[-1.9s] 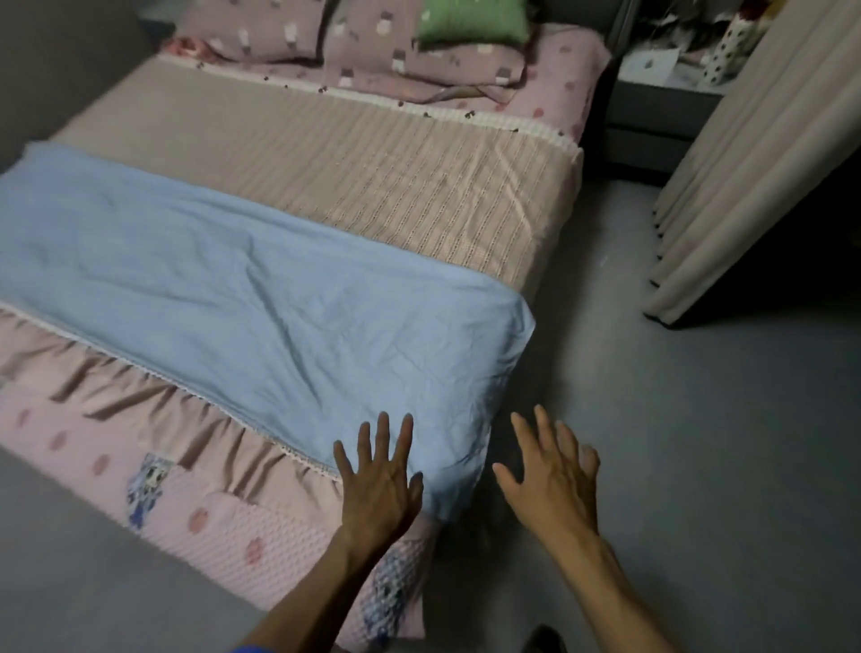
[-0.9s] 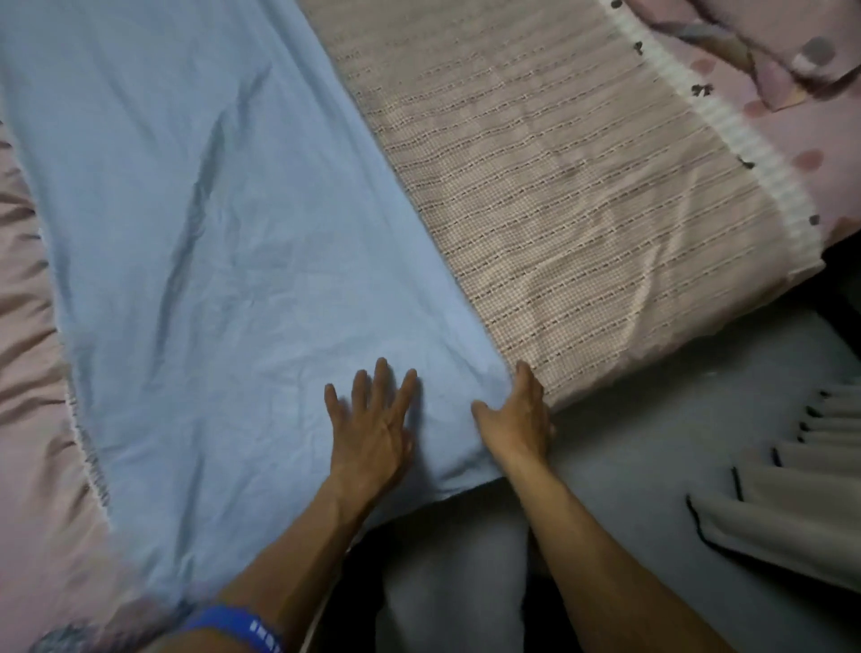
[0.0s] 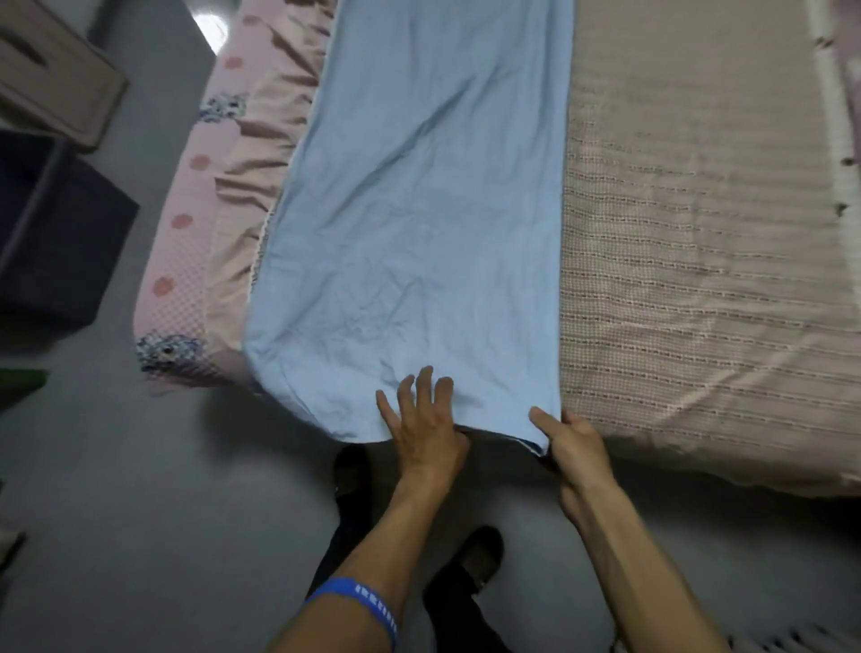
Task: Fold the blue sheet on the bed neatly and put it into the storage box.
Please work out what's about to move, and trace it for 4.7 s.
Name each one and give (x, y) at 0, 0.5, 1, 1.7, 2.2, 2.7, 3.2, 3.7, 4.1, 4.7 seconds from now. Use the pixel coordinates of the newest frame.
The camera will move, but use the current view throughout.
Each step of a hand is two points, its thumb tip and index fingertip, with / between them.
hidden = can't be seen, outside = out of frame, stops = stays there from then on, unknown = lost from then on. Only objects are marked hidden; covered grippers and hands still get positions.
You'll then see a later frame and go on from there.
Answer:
light blue sheet: (424, 189) (419, 127) (424, 94) (432, 116) (432, 120) (433, 124) (433, 99) (404, 126) (369, 249) (389, 200)
left hand: (443, 442)/(440, 393) (264, 378)/(273, 352) (273, 182)/(281, 181) (314, 108)/(314, 106) (313, 241)/(305, 217) (301, 239)/(307, 219) (291, 222)/(296, 233) (217, 339)/(221, 367) (122, 522)/(138, 552) (136, 422)/(152, 417)
right hand: (530, 411)/(527, 401) (556, 320)/(574, 304) (535, 205)/(536, 199) (550, 145)/(548, 140) (500, 288)/(516, 262) (535, 273)/(535, 255) (546, 256)/(550, 253) (561, 439)/(561, 410) (581, 639)/(578, 603) (652, 498)/(628, 473)

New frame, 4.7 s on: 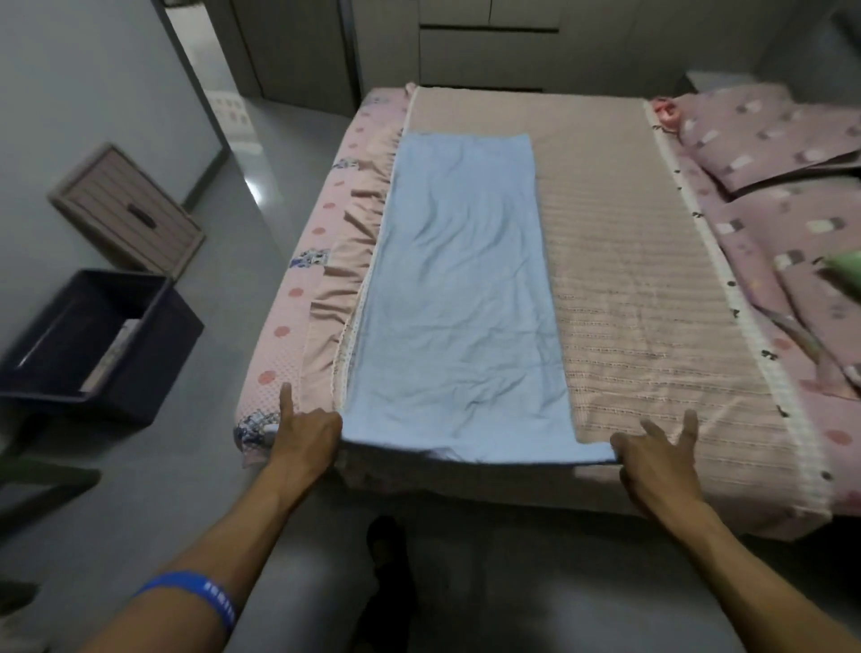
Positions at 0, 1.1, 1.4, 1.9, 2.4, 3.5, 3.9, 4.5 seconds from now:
light blue sheet: (460, 310) (458, 322) (456, 324) (459, 331) (457, 325) (459, 301) (460, 309) (463, 316)
left hand: (326, 433)/(329, 433) (383, 333)/(381, 321) (368, 437)/(368, 402) (362, 420)/(367, 403) (349, 422)/(351, 426) (363, 298)/(370, 307) (375, 303)/(379, 303) (372, 371)/(362, 358)
right hand: (627, 459)/(612, 450) (548, 344)/(555, 332) (544, 418)/(553, 398) (550, 447)/(551, 421) (560, 447)/(565, 438) (580, 325)/(577, 323) (549, 310)/(554, 316) (523, 373)/(527, 358)

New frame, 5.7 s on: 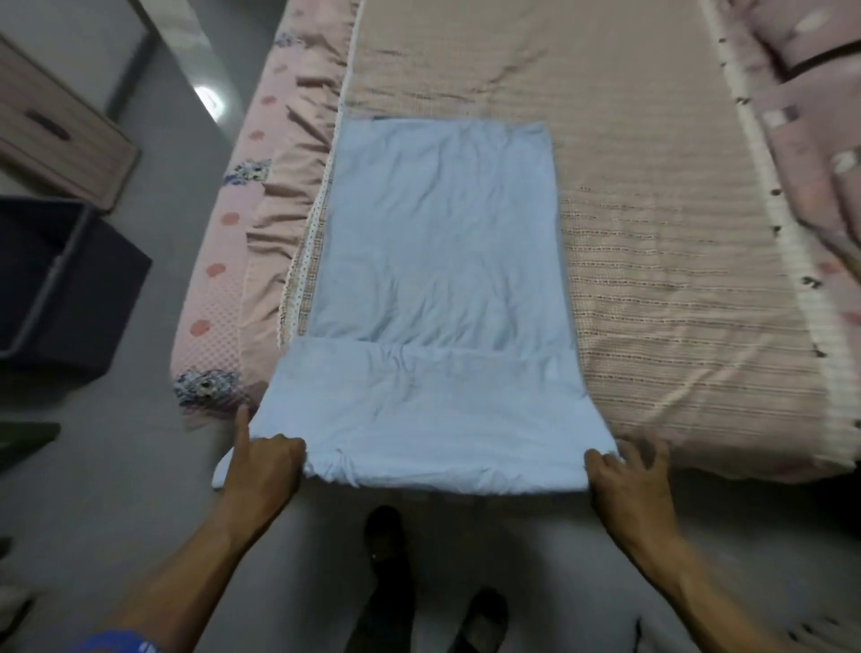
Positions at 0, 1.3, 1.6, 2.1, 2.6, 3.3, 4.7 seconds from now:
light blue sheet: (437, 316) (449, 246) (449, 246) (444, 243) (435, 285) (435, 281) (434, 264)
left hand: (270, 480)/(282, 481) (382, 241)/(382, 220) (350, 300)/(337, 282) (342, 338)/(344, 319) (317, 386)/(315, 400) (298, 261)/(294, 266) (414, 268)/(418, 229)
right hand: (619, 498)/(608, 473) (522, 244)/(523, 219) (530, 313)/(533, 281) (533, 343)/(524, 314) (554, 425)/(551, 381) (584, 281)/(594, 218) (541, 259)/(545, 258)

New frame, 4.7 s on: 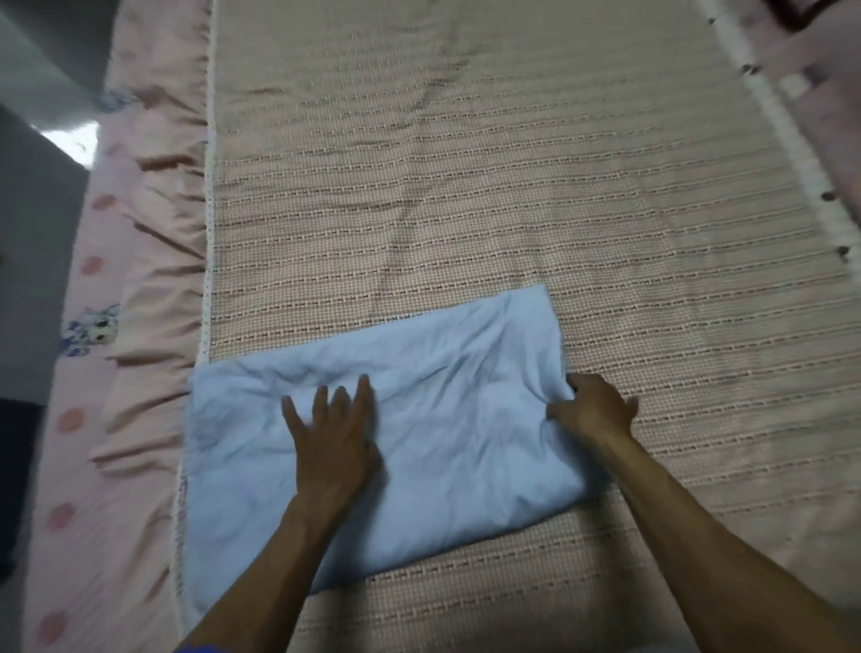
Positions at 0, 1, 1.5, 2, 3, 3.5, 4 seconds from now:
light blue sheet: (390, 438) (220, 480) outside (391, 531) (384, 394) (385, 395) outside
left hand: (361, 458)/(354, 391) outside outside outside (352, 417)/(340, 375) (306, 420)/(282, 380) outside

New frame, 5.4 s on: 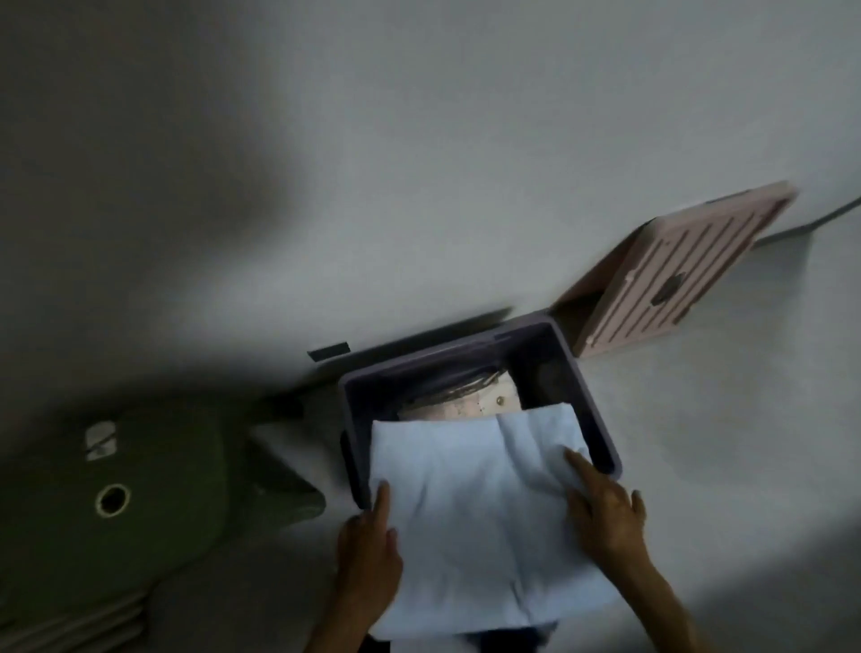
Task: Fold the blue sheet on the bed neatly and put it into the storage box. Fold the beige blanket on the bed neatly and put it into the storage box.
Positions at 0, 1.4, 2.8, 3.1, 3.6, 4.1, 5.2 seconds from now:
light blue sheet: (484, 518) (650, 394) hidden hidden hidden hidden hidden
left hand: (393, 519)/(373, 470) (818, 452)/(837, 290) unknown
right hand: (577, 487)/(575, 448) outside unknown

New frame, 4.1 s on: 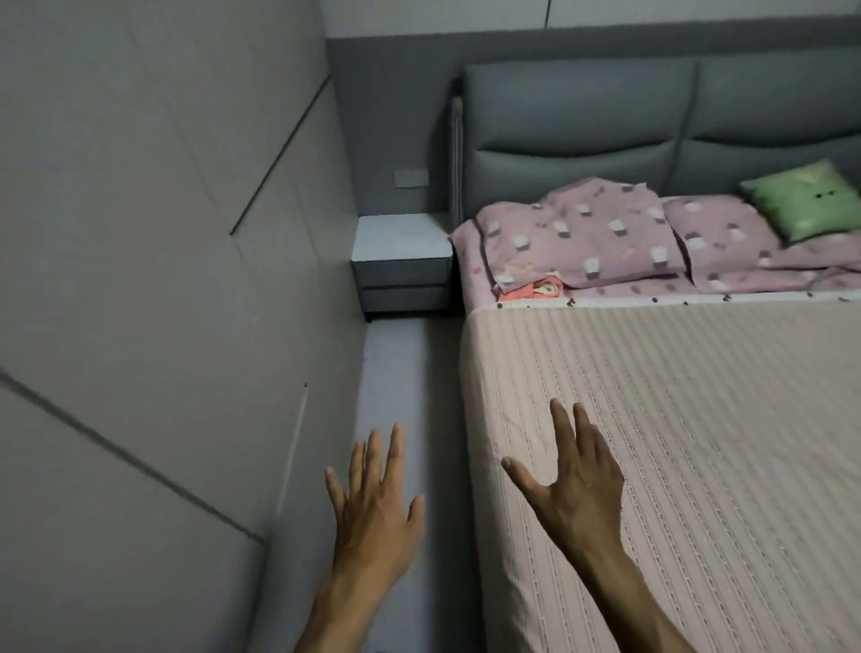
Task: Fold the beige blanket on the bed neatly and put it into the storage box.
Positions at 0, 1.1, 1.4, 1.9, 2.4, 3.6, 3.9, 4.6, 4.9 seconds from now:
beige striped blanket: (700, 451) (700, 451) (598, 315) (611, 335) (657, 406) (681, 576) (688, 586) (676, 588) (676, 588)
left hand: (418, 472)/(380, 414) (503, 300)/(514, 288) (498, 314)/(511, 304) (500, 331)/(506, 333) (508, 423)/(511, 434) outside outside outside outside
right hand: (507, 444)/(558, 391) (525, 291)/(548, 294) (521, 311)/(538, 308) (572, 321)/(567, 334) (605, 425)/(591, 436) outside outside outside outside

